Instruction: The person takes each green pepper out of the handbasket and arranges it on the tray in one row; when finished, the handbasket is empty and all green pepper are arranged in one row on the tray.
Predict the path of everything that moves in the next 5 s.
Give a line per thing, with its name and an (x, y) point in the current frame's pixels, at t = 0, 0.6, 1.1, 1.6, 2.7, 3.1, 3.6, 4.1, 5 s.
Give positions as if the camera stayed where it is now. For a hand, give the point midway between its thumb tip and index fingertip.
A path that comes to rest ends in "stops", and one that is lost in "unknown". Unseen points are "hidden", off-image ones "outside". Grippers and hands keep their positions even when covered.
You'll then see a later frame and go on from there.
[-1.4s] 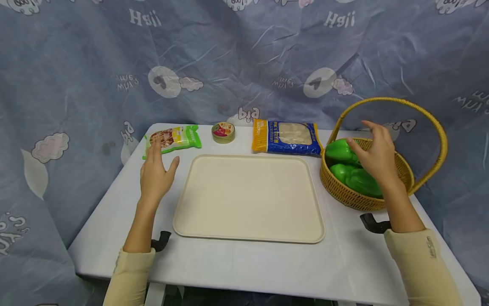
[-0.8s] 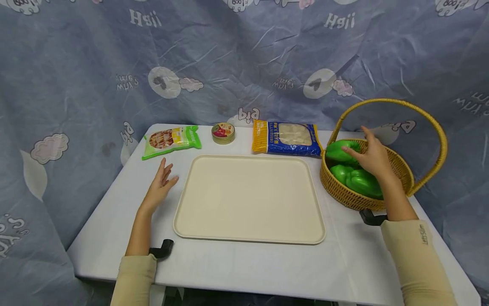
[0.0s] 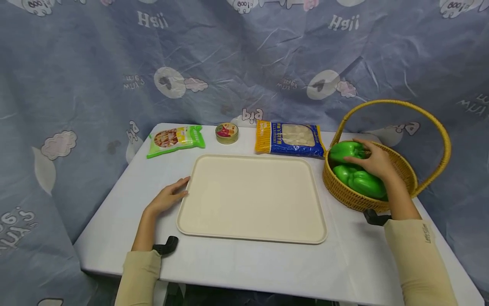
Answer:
green bell pepper: (347, 152) (342, 144) (283, 136) (237, 145) (210, 155) (204, 154) stops
right hand: (356, 147) (349, 140) (287, 132) (241, 142) (215, 151) (209, 150) (207, 150) (230, 141) (378, 160)

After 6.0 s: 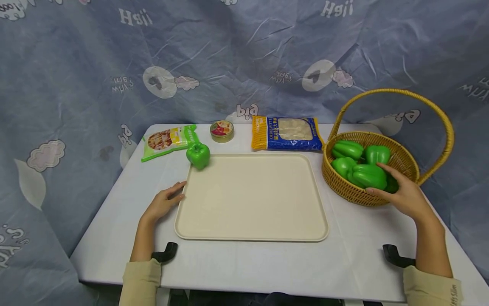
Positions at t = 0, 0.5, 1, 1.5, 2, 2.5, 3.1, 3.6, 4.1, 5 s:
green bell pepper: (368, 177) (367, 171) (323, 163) (284, 166) (268, 169) (267, 170) (259, 166) (235, 149) (226, 156) (218, 154)
right hand: (381, 175) (376, 168) (336, 162) (294, 165) (273, 165) (270, 167) (257, 161) (232, 146) (224, 152) (220, 148)

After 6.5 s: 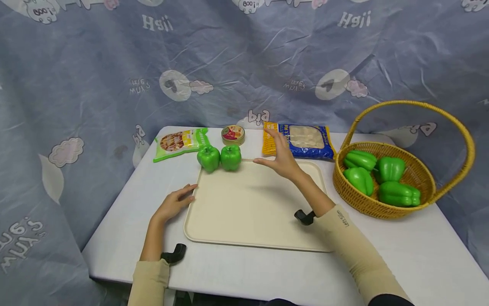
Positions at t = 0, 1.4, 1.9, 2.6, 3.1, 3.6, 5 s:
green bell pepper: (359, 180) (356, 178) (357, 178) (366, 171) (348, 151) (302, 148) (264, 153)
right hand: (266, 145) (360, 166) (359, 168) (372, 158) (357, 147) (312, 147) (270, 154)

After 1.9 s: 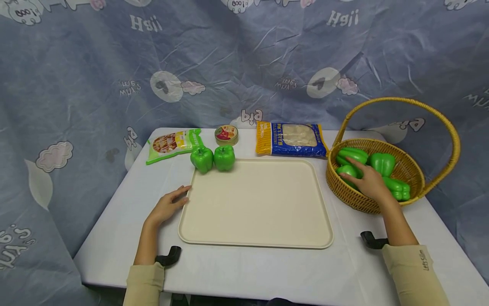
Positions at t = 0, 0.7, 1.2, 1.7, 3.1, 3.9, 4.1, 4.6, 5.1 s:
green bell pepper: (348, 175) (357, 167) (338, 149) (294, 146) (257, 152) (250, 159) (249, 159) stops
right hand: (350, 165) (363, 155) (347, 144) (303, 145) (263, 154) (254, 157) stops

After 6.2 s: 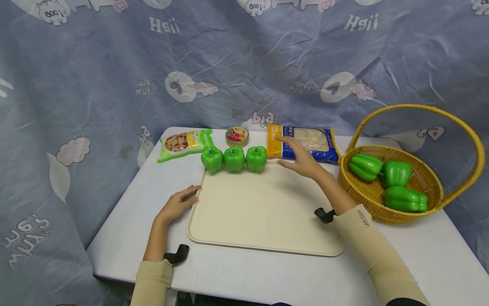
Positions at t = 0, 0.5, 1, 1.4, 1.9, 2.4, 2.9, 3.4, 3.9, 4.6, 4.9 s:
green bell pepper: (365, 167) (365, 167) (365, 167) (365, 167) (369, 167) (368, 167) (371, 165) (376, 162) (330, 161) (300, 162) (292, 162)
right hand: (283, 150) (347, 147) (386, 147) (386, 155) (377, 164) (376, 164) (379, 160) (384, 160) (342, 161) (307, 159) (299, 158)

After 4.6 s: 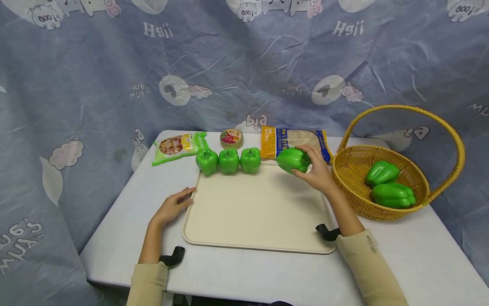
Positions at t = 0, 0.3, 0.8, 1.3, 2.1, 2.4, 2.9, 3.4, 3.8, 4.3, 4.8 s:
green bell pepper: (293, 161) (286, 161) (283, 162) (277, 165) (274, 164) stops
right hand: (299, 159) (292, 158) (288, 159) (280, 162) (279, 158) (278, 157) (277, 156) (278, 155) (299, 152) (372, 145) (387, 157)

